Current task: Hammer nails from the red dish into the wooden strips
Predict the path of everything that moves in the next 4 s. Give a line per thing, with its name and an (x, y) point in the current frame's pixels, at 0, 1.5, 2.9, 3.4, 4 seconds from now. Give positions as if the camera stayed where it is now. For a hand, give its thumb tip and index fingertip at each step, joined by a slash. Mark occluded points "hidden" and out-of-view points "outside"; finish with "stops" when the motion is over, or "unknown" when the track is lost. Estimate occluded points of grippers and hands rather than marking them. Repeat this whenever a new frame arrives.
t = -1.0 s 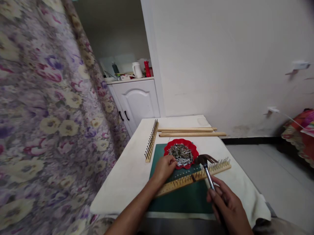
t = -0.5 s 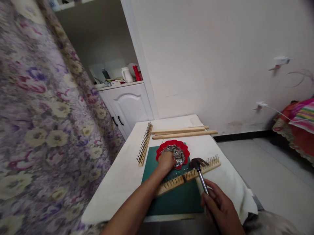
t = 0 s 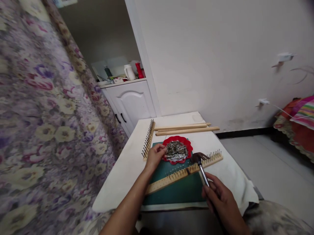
claw hammer: (204, 176) (193, 192) (173, 194) (192, 194) (174, 192)
steel nail: (165, 148) (167, 179) stops
left hand: (167, 150)/(166, 151) (166, 179)/(167, 183) stops
right hand: (204, 184)/(202, 174) (193, 204)/(192, 191) (173, 204)/(171, 192) (191, 207)/(192, 195) (174, 202)/(173, 191)

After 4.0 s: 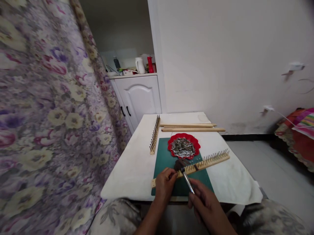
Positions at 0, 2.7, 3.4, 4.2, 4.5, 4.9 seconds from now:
claw hammer: (188, 183) hidden (207, 188) (208, 190) (208, 191) (191, 184)
steel nail: hidden (182, 144) (198, 204) (173, 172) stops
left hand: (176, 173)/(177, 178) (183, 147)/(184, 148) (200, 205)/(198, 207) (171, 171)/(173, 175) stops

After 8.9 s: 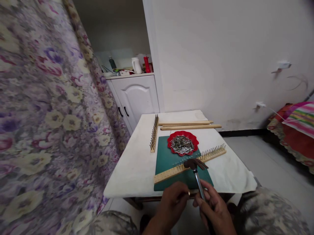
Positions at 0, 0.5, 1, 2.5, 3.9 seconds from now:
claw hammer: (199, 183) (200, 185) (200, 185) (187, 176) (194, 178)
steel nail: (192, 193) (175, 170) stops
left hand: (187, 193)/(189, 198) (174, 170)/(176, 172) stops
right hand: (198, 195)/(198, 181) (199, 197)/(198, 183) (199, 196)/(197, 183) (188, 184)/(183, 173) (195, 187)/(191, 177)

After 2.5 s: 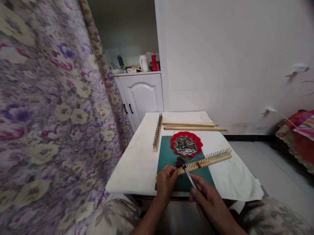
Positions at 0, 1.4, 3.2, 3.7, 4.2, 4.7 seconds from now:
claw hammer: (190, 178) (197, 181) hidden hidden hidden (208, 194)
steel nail: hidden hidden hidden (188, 142) (169, 155) (173, 168)
left hand: (176, 171)/(177, 174) (175, 170)/(177, 172) (186, 147)/(186, 148) (188, 144)/(188, 145) (170, 154)/(168, 154) (173, 167)/(173, 167)
right hand: (191, 186)/(186, 175) (198, 190)/(194, 179) unknown

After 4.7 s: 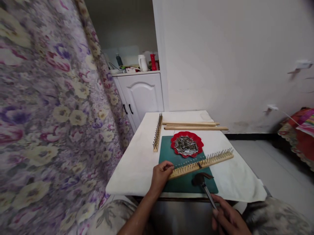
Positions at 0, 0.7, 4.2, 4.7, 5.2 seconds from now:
steel nail: hidden hidden (171, 152) (199, 224) (201, 214)
left hand: (174, 167)/(173, 168) (174, 168)/(174, 169) (168, 154)/(168, 156) (189, 221)/(194, 222) (200, 211)/(199, 210)

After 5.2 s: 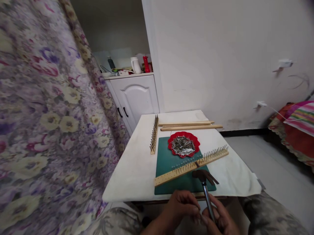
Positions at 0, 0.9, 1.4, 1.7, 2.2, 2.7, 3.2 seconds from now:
claw hammer: (207, 196) (206, 196) (205, 196) (193, 187) (183, 182) stops
steel nail: (201, 213) (173, 173) stops
left hand: (199, 210)/(198, 210) (173, 173)/(175, 176) (173, 173)/(175, 176) (173, 173)/(175, 177) (172, 175)/(173, 180) (173, 175)/(174, 179) (172, 175)/(170, 183)

